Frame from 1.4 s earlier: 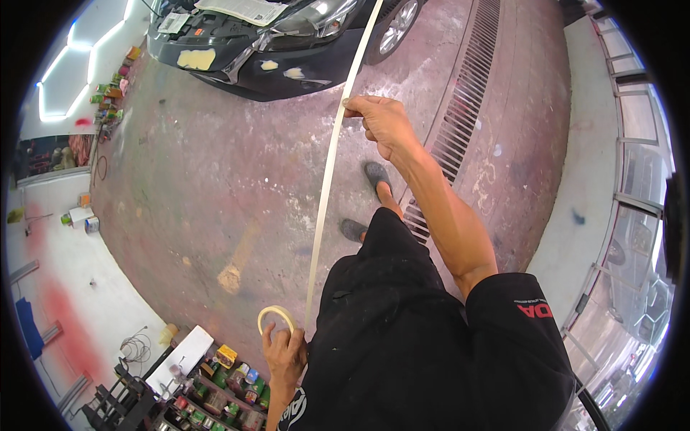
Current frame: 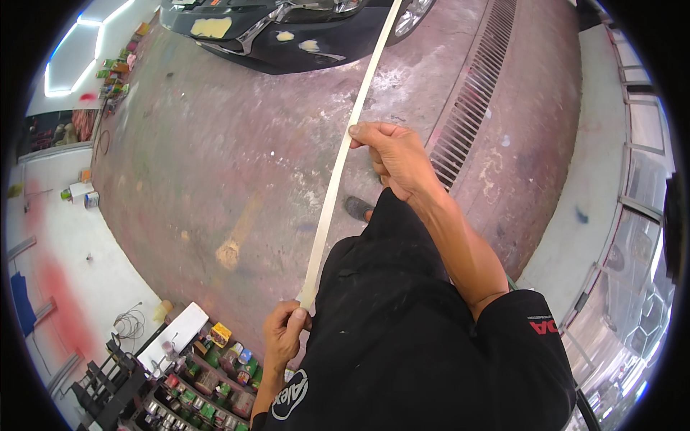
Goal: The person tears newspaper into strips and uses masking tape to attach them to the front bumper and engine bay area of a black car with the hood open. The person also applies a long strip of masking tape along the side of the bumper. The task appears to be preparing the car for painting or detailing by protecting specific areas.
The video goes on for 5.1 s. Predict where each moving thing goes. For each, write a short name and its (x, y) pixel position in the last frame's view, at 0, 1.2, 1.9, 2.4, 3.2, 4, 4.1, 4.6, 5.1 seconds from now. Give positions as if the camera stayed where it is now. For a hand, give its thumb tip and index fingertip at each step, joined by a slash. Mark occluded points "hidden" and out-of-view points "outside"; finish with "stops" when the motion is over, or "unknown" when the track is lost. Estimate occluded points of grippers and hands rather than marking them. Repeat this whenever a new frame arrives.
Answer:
roll of cream masking tape: (305, 302) (292, 303) (300, 306) (273, 323) (284, 258) (296, 316) (298, 322) (304, 347) (166, 304)
long strip of masking tape: (344, 151) (357, 168) (360, 171) (364, 153) (373, 58) outside outside (417, 8) outside
left hand: (299, 310)/(305, 311) (318, 320)/(314, 318) (321, 321)/(317, 320) (290, 333)/(284, 327) (314, 276)/(315, 280) (303, 253)/(297, 258) (312, 268)/(305, 275) (326, 321)/(317, 321) (251, 272)/(242, 270)
right hand: (355, 132)/(351, 141) (341, 243)/(335, 243) (329, 283)/(328, 281) (324, 296)/(324, 296) (360, 159)/(357, 162) outside outside outside unknown

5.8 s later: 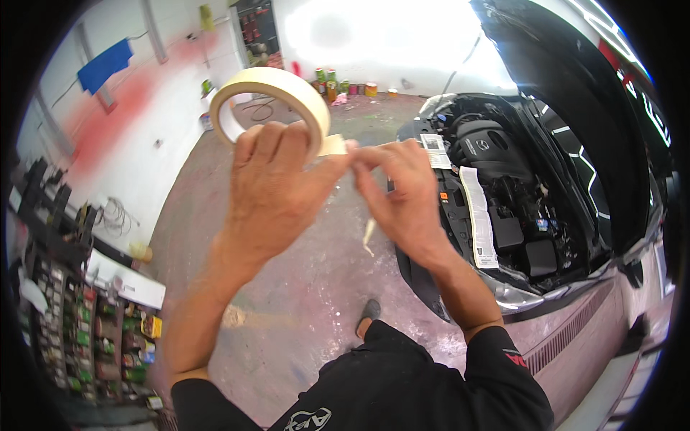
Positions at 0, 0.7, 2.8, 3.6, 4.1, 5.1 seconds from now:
roll of cream masking tape: (270, 115) (349, 138) (434, 145) stops
long strip of masking tape: (369, 232) (367, 65) (427, 185) (455, 215) (454, 205) (451, 215)
left hand: (325, 168)/(344, 149) (346, 161)/(346, 150) (424, 102)/(424, 104) (460, 204)/(470, 210) (462, 249)/(456, 248) (457, 254)/(448, 248)
right hand: (358, 168)/(358, 157) (368, 78)/(373, 72) unknown

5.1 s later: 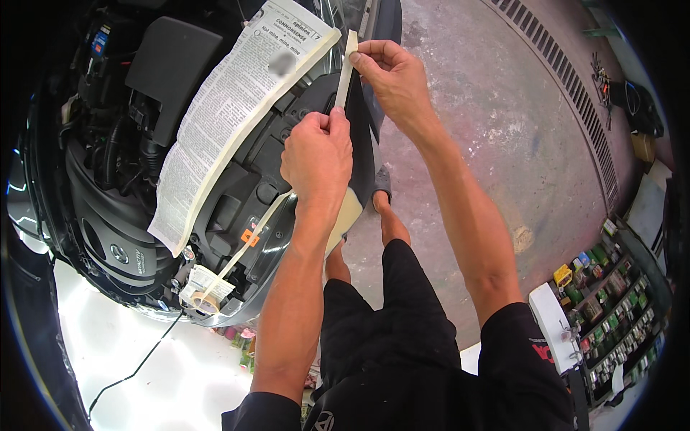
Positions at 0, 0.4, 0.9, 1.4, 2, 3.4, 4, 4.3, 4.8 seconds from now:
long strip of masking tape: (276, 205) (275, 205) (274, 205) (276, 205) (263, 245) (321, 203) (324, 206) (325, 200) (329, 202)
left hand: (339, 111)/(338, 137) (340, 111)/(339, 138) (339, 111)/(341, 139) (341, 109)/(342, 137) (335, 143)/(336, 163) (320, 218)/(326, 222) (324, 217)/(329, 224) (323, 215)/(328, 222) (329, 217)/(332, 225)
right hand: (354, 55)/(353, 53) (352, 56)/(353, 54) (350, 52)/(360, 46) (344, 75)/(352, 56) (339, 98)/(346, 86) (339, 148)/(345, 163) (334, 163)/(335, 172) (350, 160)/(350, 157) (350, 107)/(349, 94)

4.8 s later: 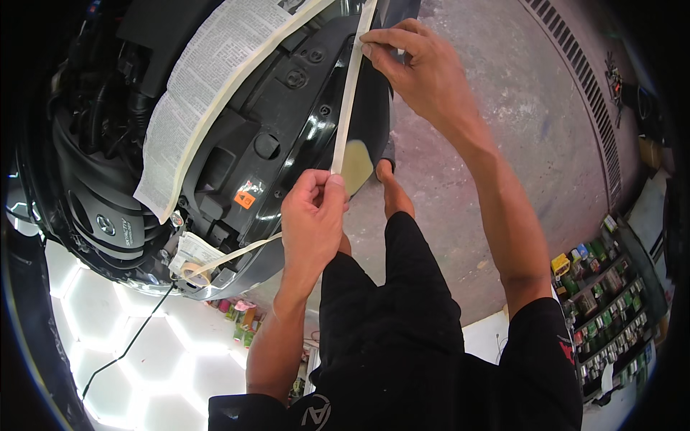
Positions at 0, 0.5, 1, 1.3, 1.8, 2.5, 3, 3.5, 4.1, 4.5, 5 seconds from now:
long strip of masking tape: (339, 156) (343, 163) (339, 163) (341, 161) (341, 157) (334, 155) (323, 140) (323, 141) (324, 141) stops
left hand: (338, 174)/(340, 184) (342, 181)/(343, 190) (340, 181)/(341, 190) (340, 179)/(343, 190) (340, 173)/(341, 184) (332, 172)/(333, 183) (313, 152)/(306, 169) (317, 151)/(307, 169) (317, 150)/(309, 171) (317, 150)/(309, 173) (320, 146)/(304, 165)
right hand: (368, 52)/(367, 39) (368, 40)/(369, 37) (368, 39)/(369, 35) (367, 38)/(369, 33) (367, 62)/(371, 31) (362, 87)/(366, 80) (358, 89)/(364, 82) (352, 99)/(363, 86) (347, 103)/(362, 85) (348, 102)/(361, 86) (338, 122)/(343, 106)

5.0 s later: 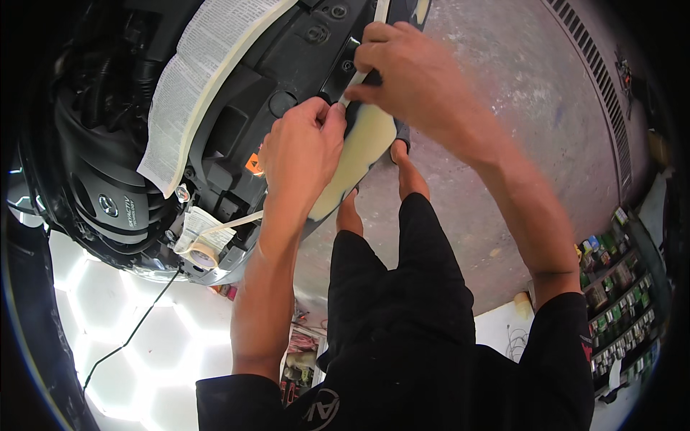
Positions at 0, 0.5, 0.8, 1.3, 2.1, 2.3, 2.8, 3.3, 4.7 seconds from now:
long strip of masking tape: (347, 96) (325, 127) (308, 163) (312, 161) (308, 162) (308, 161) (306, 157) (299, 174) (255, 247)
left hand: (342, 105)/(323, 129) (324, 151)/(325, 155) (286, 203)/(290, 212) (295, 200)/(298, 211) (291, 191)/(290, 206) (292, 189)/(287, 206) (289, 187)/(288, 205) (286, 199)/(284, 211) (212, 314)/(211, 303)
right hand: (361, 81)/(367, 65) (357, 92)/(371, 80) (360, 93)/(378, 81) (358, 93)/(374, 79) (353, 107)/(374, 78) (351, 105)/(374, 79) (347, 105)/(366, 82) (317, 152)/(332, 130) (328, 136)/(343, 118)

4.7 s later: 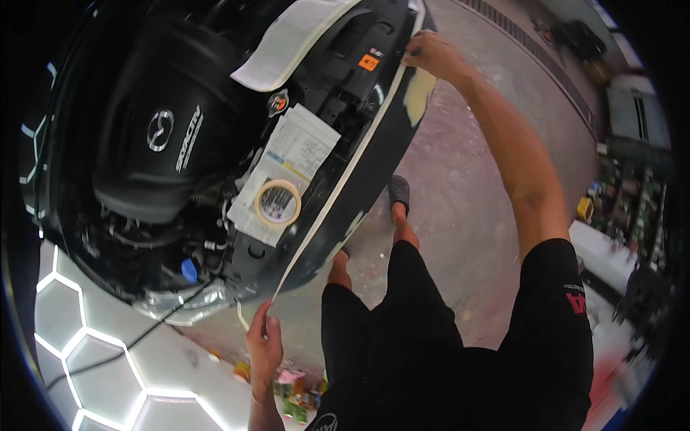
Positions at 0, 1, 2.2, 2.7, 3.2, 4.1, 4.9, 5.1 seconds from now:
long strip of masking tape: (361, 149) (371, 137) (351, 145) (348, 162) (342, 166) (333, 182) (327, 195) (319, 194)
left hand: (274, 316)/(271, 302) (295, 334)/(297, 336) (278, 301)/(278, 307) (280, 300)/(280, 305) (280, 300)/(279, 304) (275, 297)/(275, 301) (269, 290)/(269, 297) (270, 284)/(268, 290)
right hand: (405, 58)/(411, 49) (403, 56)/(408, 54) (394, 78)/(408, 61) (390, 97)/(406, 75) (381, 112)/(401, 87) (366, 143)/(390, 113) (364, 151)/(381, 124) (357, 152)/(377, 121)

